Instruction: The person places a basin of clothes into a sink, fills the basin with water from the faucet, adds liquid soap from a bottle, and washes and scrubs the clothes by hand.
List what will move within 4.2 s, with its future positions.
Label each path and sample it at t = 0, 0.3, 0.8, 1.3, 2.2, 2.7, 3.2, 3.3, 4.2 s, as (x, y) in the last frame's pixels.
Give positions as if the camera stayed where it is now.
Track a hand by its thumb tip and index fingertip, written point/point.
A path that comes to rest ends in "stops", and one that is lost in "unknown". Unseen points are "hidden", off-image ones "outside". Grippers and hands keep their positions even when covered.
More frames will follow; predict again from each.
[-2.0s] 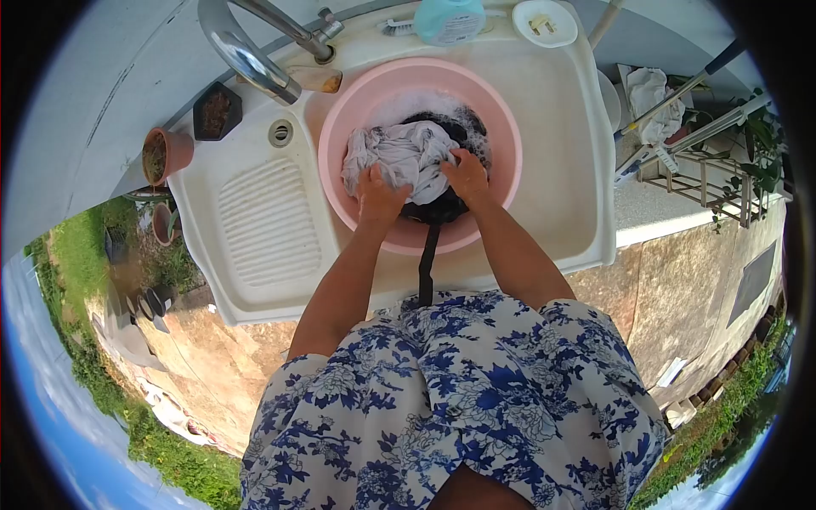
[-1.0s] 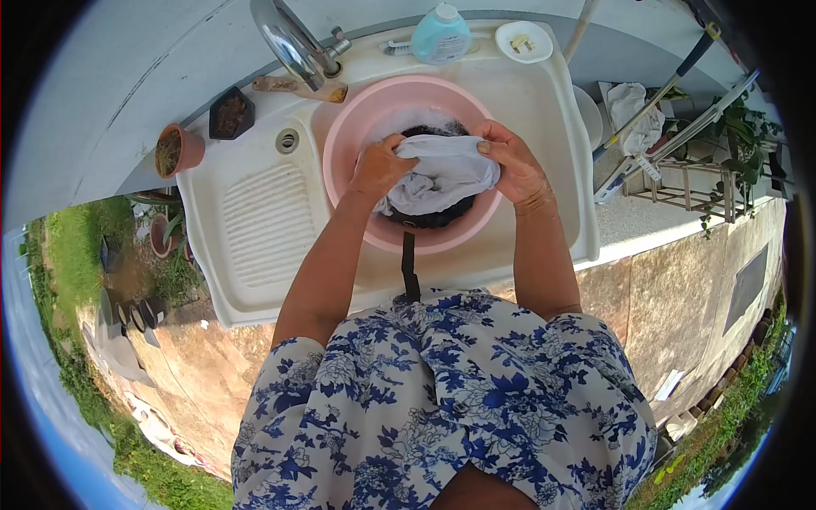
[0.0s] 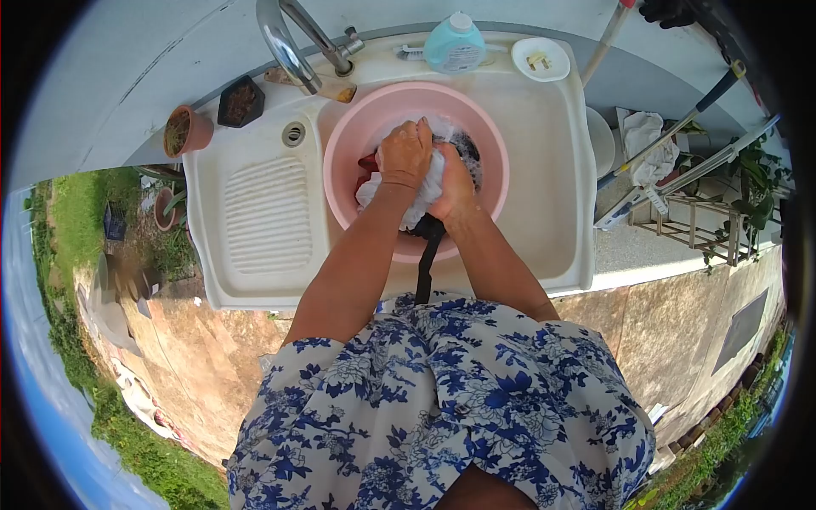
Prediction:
white printed T-shirt: (411, 189) (401, 185) (416, 192) (406, 203) (419, 162) (417, 172) (407, 178) (389, 170) (390, 180)
left hand: (423, 131)/(416, 136) (480, 162)/(465, 165) (451, 154)/(437, 167) (412, 130)/(407, 137) (386, 149)/(392, 128) (416, 122)/(413, 124) (407, 128)/(397, 133) (425, 143)/(419, 151) (360, 129)/(360, 143)
right hand: (437, 140)/(423, 140) (451, 126)/(446, 134) (454, 127)/(440, 135) (410, 173)/(429, 134) (469, 139)/(464, 133) (431, 132)/(418, 134) (421, 143)/(406, 144) (438, 138)/(424, 137) (427, 184)/(430, 173)

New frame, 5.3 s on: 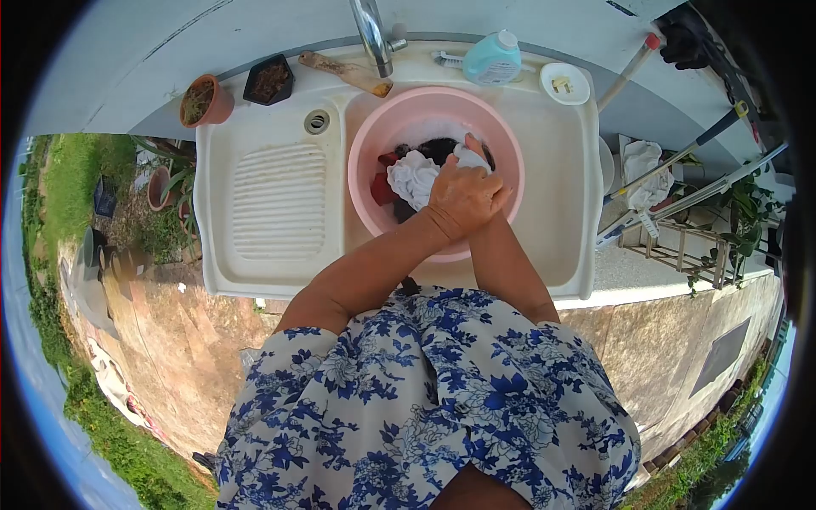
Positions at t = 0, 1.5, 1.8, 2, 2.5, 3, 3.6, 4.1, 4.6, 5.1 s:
white printed T-shirt: (421, 176) (443, 164) (412, 166) (433, 168) (430, 195) (427, 195) (430, 181) (457, 183) (432, 164) (428, 169)
left hand: (504, 187)/(485, 182) (422, 161)/(418, 159) (380, 131)/(394, 129) (385, 147)/(393, 145) (440, 125)/(422, 138) (434, 129)/(418, 140) (399, 198)/(401, 177) (409, 182)/(404, 172) (394, 106)/(404, 107) (386, 115)/(387, 112)
right hand: (468, 156)/(456, 148) (488, 130)/(476, 127) (456, 176)/(454, 169) (494, 154)/(484, 146) (440, 153)/(424, 152) (435, 160)/(421, 163) (462, 201)/(471, 187) (512, 150)/(508, 152) (474, 178)/(488, 161) (481, 193)/(484, 187)

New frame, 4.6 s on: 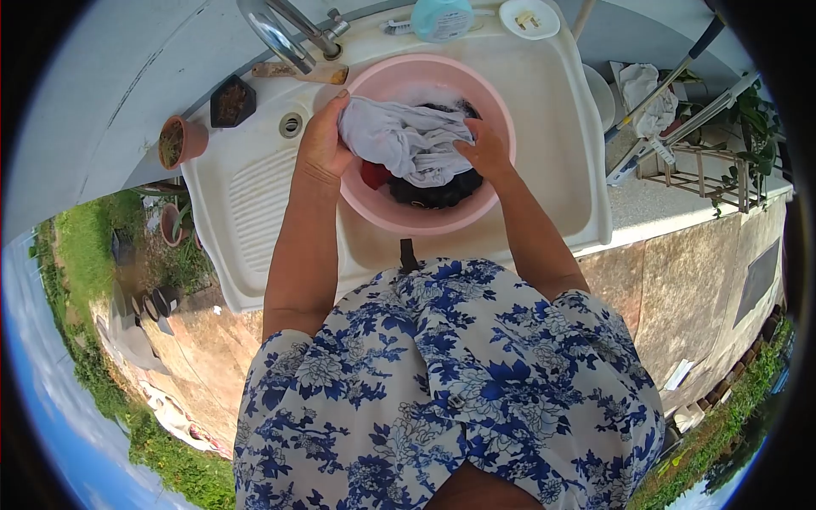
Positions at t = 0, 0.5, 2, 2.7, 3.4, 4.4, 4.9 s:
white printed T-shirt: (405, 138) (405, 144) (416, 136) (430, 134) (408, 134) (426, 142) (430, 175)
left hand: (343, 93)/(355, 91) (339, 105)/(341, 101) (326, 89)/(340, 85) (341, 143)/(338, 129) (481, 134)/(465, 120) (415, 98)/(399, 89) (428, 137)/(422, 129)
right hand: (458, 139)/(470, 119) (471, 153)/(475, 145) (504, 122)/(506, 99) (515, 84)/(513, 83) (458, 109)/(435, 106) (444, 101)/(457, 87) (439, 142)/(446, 135)

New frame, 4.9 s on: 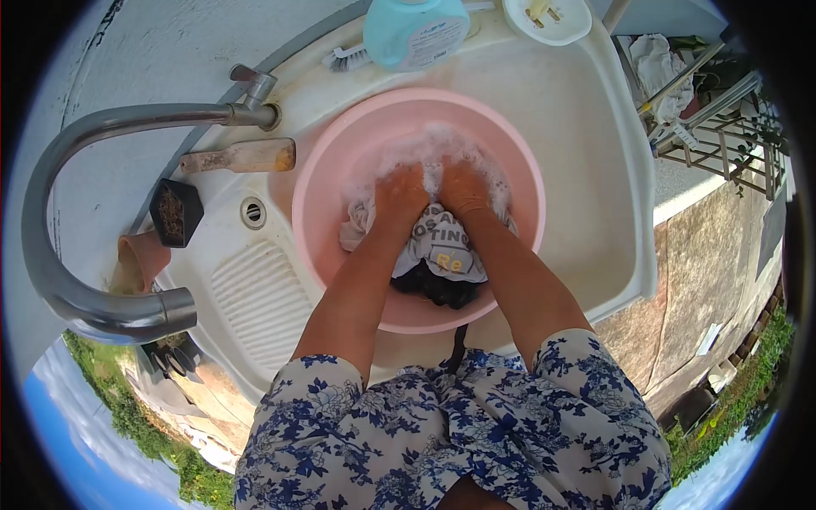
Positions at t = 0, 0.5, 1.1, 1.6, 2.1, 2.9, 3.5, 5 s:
white printed T-shirt: (433, 229) (428, 199) (406, 216) (390, 225) (384, 233) (422, 241) (383, 275) (430, 247)
left hand: (423, 183)/(414, 173) (366, 159)/(354, 143) (500, 220)/(490, 208) (471, 213)/(461, 217) (478, 250)/(469, 240) (358, 217)/(355, 199) (397, 208)/(397, 213) (401, 221)/(391, 205)
right hand: (439, 186)/(445, 173) (468, 166)/(476, 135) (463, 134)/(444, 140) (447, 161)/(437, 171) (425, 204)/(423, 204) (480, 186)/(465, 180) (401, 204)/(373, 204) (473, 174)/(448, 175)

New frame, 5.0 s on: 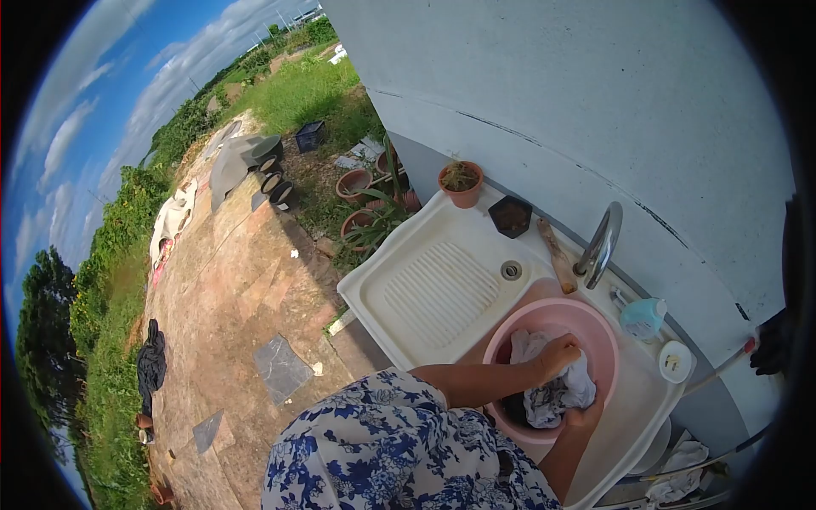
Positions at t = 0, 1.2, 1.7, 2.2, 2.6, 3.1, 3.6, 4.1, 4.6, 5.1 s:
white printed T-shirt: (556, 382) (549, 390) (564, 370) (545, 367) (544, 365) (543, 365) (554, 376) (563, 374) (543, 354) (539, 372)
left hand: (579, 359)/(579, 352) (577, 389)/(573, 374) (584, 339)/(587, 333) (585, 412)/(584, 400) (585, 395)/(580, 385) (585, 390)/(581, 380) (571, 359)/(584, 342) (573, 360)/(572, 359) (540, 313)/(549, 311) (498, 375)/(509, 371)
right hand: (598, 382)/(589, 373) (609, 363)/(598, 359) (558, 398)/(568, 392) (592, 372)/(585, 360) (586, 356)/(578, 344) (579, 363)/(570, 353) (591, 368)/(580, 360) (593, 370)/(584, 359) (574, 389)/(581, 389) (566, 396)/(564, 391)

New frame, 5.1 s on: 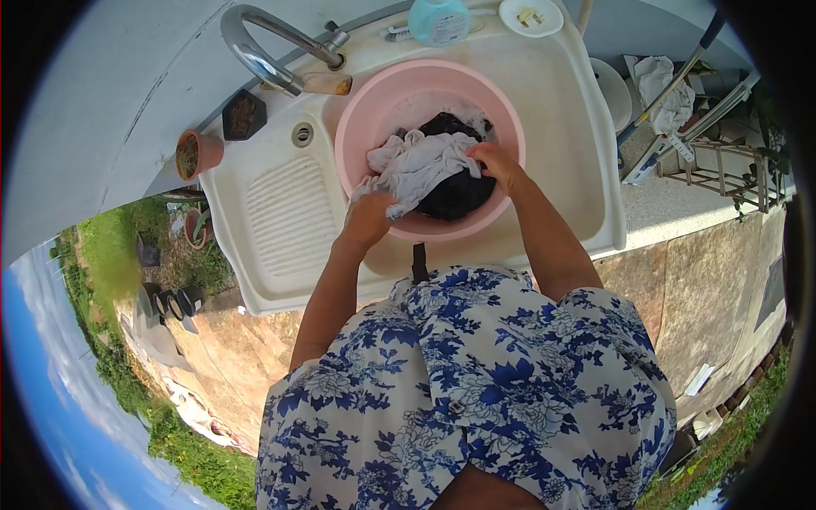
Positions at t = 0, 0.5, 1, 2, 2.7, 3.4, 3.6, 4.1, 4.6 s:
white printed T-shirt: (418, 167) (428, 161) (417, 147) (435, 153) (410, 166) (345, 156) (384, 133) (412, 165) (415, 157)
left hand: (389, 217)/(394, 201) (408, 216)/(400, 207) (335, 181)/(337, 161) (359, 192)/(358, 177) (386, 176)/(394, 160) (223, 187)/(215, 174) (241, 185)/(233, 174) (322, 189)/(328, 188) (339, 206)/(336, 195)
right hand: (469, 150)/(464, 147) (498, 128)/(491, 127) (518, 94)/(515, 91) (547, 102)/(539, 93) (447, 163)/(453, 139) (459, 99)/(447, 98) (541, 70)/(524, 66) (490, 181)/(497, 168) (513, 144)/(518, 141)

